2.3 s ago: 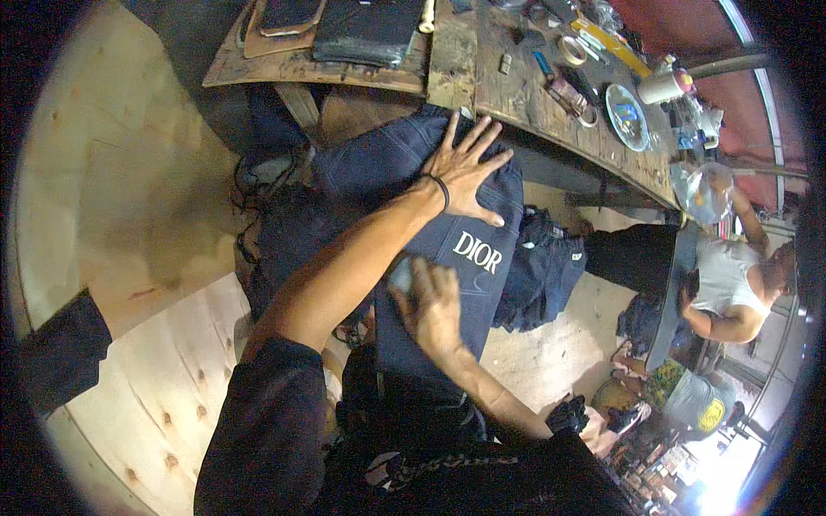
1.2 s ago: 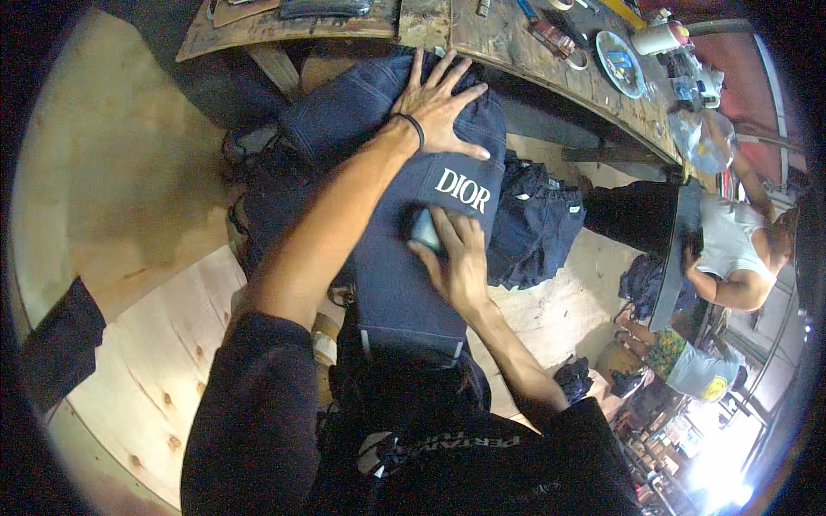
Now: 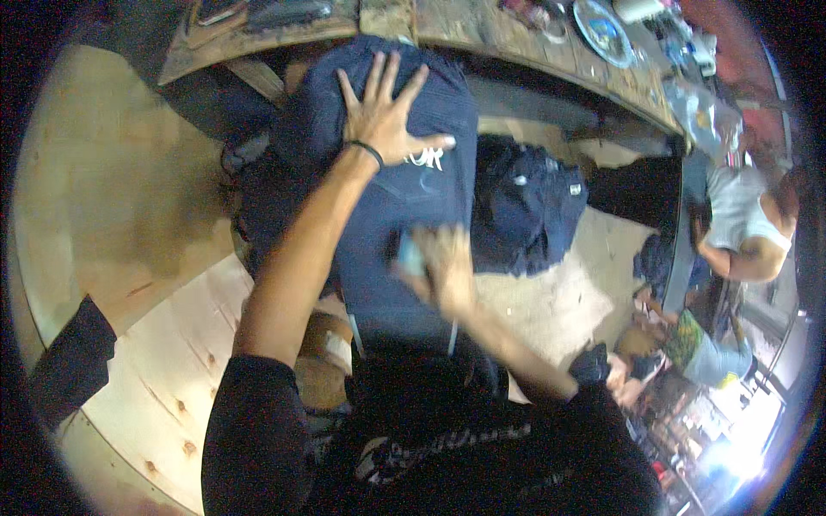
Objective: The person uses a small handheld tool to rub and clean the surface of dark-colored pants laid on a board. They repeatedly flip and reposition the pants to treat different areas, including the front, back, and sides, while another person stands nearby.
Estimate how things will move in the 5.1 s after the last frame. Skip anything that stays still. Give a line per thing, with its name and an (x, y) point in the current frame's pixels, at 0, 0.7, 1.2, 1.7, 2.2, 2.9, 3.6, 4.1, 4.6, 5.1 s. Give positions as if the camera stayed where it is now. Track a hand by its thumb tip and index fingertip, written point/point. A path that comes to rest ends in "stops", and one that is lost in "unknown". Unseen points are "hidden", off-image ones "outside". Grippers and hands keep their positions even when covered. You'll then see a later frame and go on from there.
small blue rubbing block: (410, 252) (462, 120) (487, 123) (379, 316) (431, 220) (445, 90) (437, 138) (377, 292) (401, 147) (412, 291)
dark denim DIOR shorts: (398, 193) (410, 162) (418, 167) (428, 278) (420, 243) (404, 186) (412, 183) (429, 188) (428, 190) (419, 193)
left hand: (447, 144)/(425, 64) (354, 143)/(309, 119) (365, 148)/(327, 116) (365, 305)/(370, 288) (390, 235)/(334, 212) (408, 155)/(377, 152) (411, 128)/(364, 59) (425, 122)/(356, 54) (422, 113)/(355, 68) (419, 112)/(351, 63)
right hand: (400, 280)/(415, 240) (443, 118)/(478, 100) (460, 124)/(501, 110) (376, 319)/(385, 284) (408, 231)/(452, 205) (423, 94)/(466, 76) (412, 168)/(437, 132) (379, 299)/(364, 254) (390, 265)/(390, 222) (402, 307)/(395, 252)

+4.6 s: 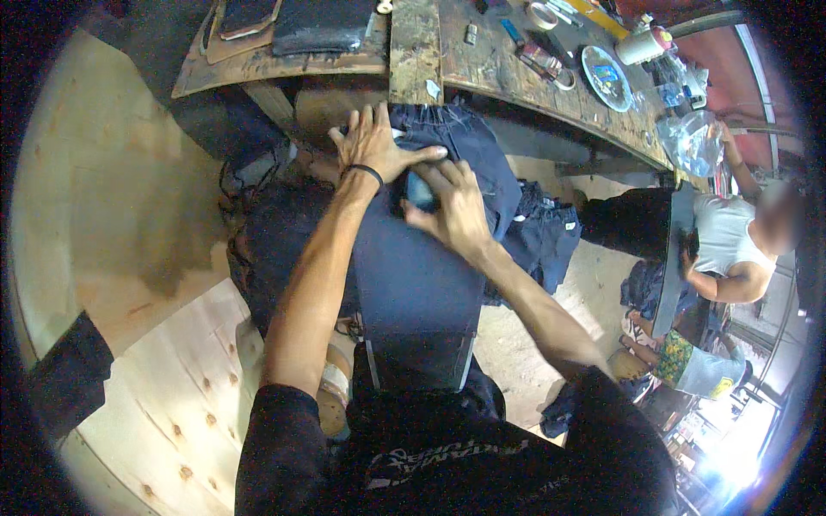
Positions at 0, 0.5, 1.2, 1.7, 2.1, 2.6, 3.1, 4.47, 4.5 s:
small blue rubbing block: (419, 190) (428, 329) (398, 220) (496, 189) (474, 368) (473, 380) (472, 387) (488, 252) (493, 254)
dark denim DIOR shorts: (432, 226) (423, 229) (438, 226) (425, 198) (399, 326) (520, 304) (532, 247) stops
dark denim DIOR shorts: hidden hidden hidden hidden hidden hidden (300, 253) (417, 331) (420, 337)
left hand: (442, 158)/(377, 106) (439, 156)/(374, 101) (444, 156)/(401, 82) (364, 140)/(324, 124) (391, 388)/(381, 357) (518, 344)/(519, 299) (335, 277)/(328, 263) (394, 286)/(374, 264) (401, 270)/(389, 243)
right hand: (405, 303)/(407, 262) (418, 343)/(413, 292) (397, 312)/(395, 269) (501, 161)/(499, 163) (463, 349)/(456, 338) (585, 342)/(594, 329) (472, 371)/(473, 367) (486, 279)/(490, 264) (488, 265)/(494, 242)

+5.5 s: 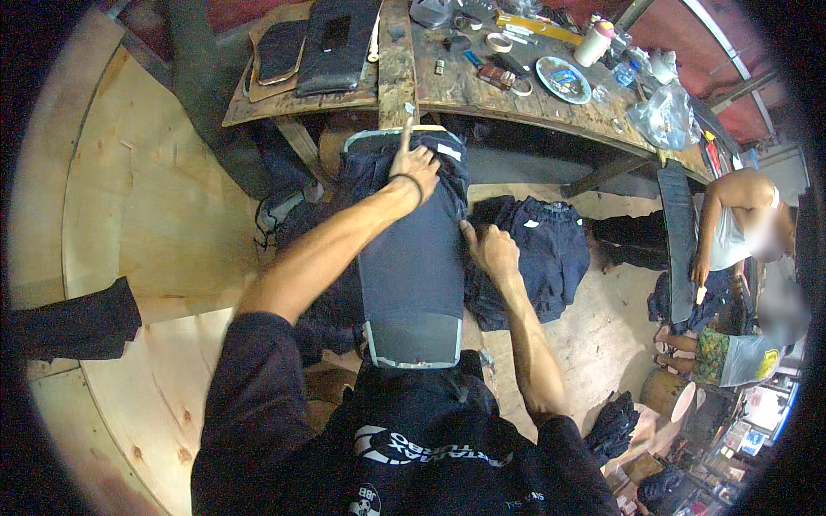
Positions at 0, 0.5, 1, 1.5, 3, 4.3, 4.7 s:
small blue rubbing block: (475, 236) (394, 266) (390, 252) (406, 287) (456, 178) (379, 190) (440, 153)
dark denim DIOR shorts: (410, 232) (409, 224) (412, 220) (413, 218) (407, 224) (433, 270) (411, 225)
left hand: (438, 180)/(429, 172) (438, 193)/(432, 145) (445, 187)/(438, 136) (444, 185)/(434, 133) (428, 168)/(401, 125) (344, 218)/(335, 209) (420, 187)/(376, 138)
right hand: (457, 227)/(481, 238) (390, 293)/(393, 257) (386, 275)/(393, 240) (400, 306)/(396, 273) (438, 189)/(459, 169) (369, 213)/(384, 176) (420, 171)/(449, 140)

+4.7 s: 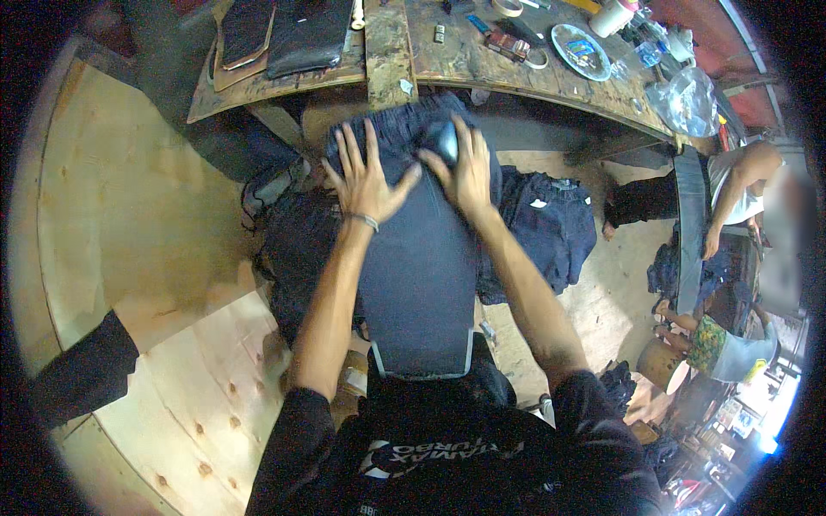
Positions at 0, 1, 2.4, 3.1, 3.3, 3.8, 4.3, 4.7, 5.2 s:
small blue rubbing block: (445, 141) (399, 219) (450, 268) (416, 285) (408, 304) (384, 284) (391, 185) (470, 166) (481, 264)
dark denim DIOR shorts: (413, 226) (416, 198) (417, 200) (420, 205) (416, 204) (417, 200) (416, 205) (409, 199) (420, 253)
left hand: (422, 179)/(366, 124) (428, 151)/(391, 82) (437, 130)/(399, 73) (441, 125)/(416, 73) (444, 121)/(418, 70) (444, 125)/(415, 59) (442, 126)/(409, 67) (348, 184)/(340, 182) (376, 293)/(365, 285)
right hand: (421, 162)/(455, 124) (396, 238)/(398, 200) (432, 286)/(440, 244) (409, 307)/(409, 268) (400, 312)/(395, 276) (381, 300)/(377, 264) (392, 214)/(396, 176) (464, 155)/(481, 131) (470, 262)/(482, 247)

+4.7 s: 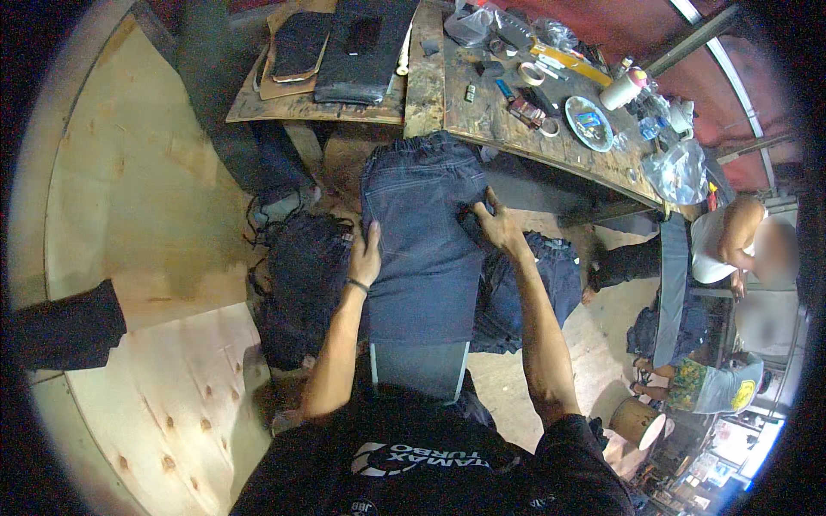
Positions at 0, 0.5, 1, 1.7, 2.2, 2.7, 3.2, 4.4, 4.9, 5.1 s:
small blue rubbing block: (479, 217) (478, 304) (409, 381) (402, 296) (410, 278) (404, 347) (405, 380) (498, 226) (380, 361) (319, 298)
dark denim DIOR shorts: (421, 239) (422, 289) (378, 325) (410, 259) (408, 258) (408, 261) (421, 267) (419, 267) (421, 353) (421, 325)
left hand: (370, 215)/(359, 212) (376, 321)/(363, 312) (325, 336)/(321, 315) (464, 235)/(469, 178) (470, 228)/(473, 161) (468, 225)/(469, 166) (450, 209)/(443, 162) (433, 208)/(410, 162) (359, 373)/(351, 361) (341, 323)/(340, 312)
right hand: (476, 206)/(492, 187) (469, 301)/(480, 290) (397, 383)/(413, 337) (397, 302)/(408, 264) (402, 310)/(414, 281) (400, 348)/(401, 314) (405, 392)/(406, 359) (471, 234)/(499, 214) (370, 367)/(378, 340) (306, 319)/(323, 282)

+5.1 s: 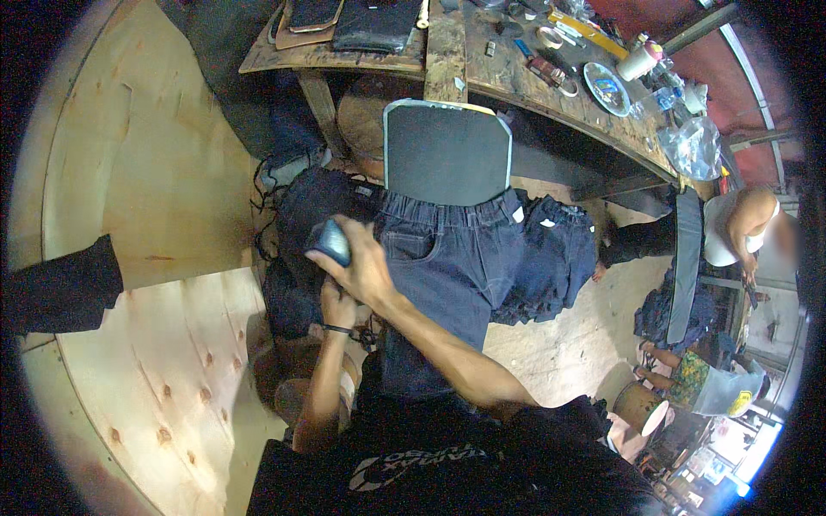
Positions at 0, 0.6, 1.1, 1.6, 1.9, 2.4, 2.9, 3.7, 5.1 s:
small blue rubbing block: (332, 243) (491, 132) (487, 130) (499, 145) (409, 233) (420, 256) (451, 188) (423, 261) hidden
dark denim DIOR shorts: (439, 277) (442, 201) (439, 204) (444, 200) (451, 191) (451, 193) (454, 198) (450, 190) (549, 308)
left hand: (353, 277)/(351, 267) (447, 142)/(418, 111) (457, 179)/(421, 186) (458, 162)/(428, 97) (462, 157)/(422, 90) (463, 157)/(426, 85) (462, 153)/(424, 85) (467, 153)/(434, 86) (536, 313)/(534, 262)
right hand: (317, 265)/(337, 226) (475, 126)/(503, 113) (472, 131)/(502, 121) (474, 163)/(503, 146) (403, 265)/(400, 226) (418, 278)/(417, 241) (433, 275)/(430, 244) (430, 266)/(422, 237) (596, 315)/(592, 311)

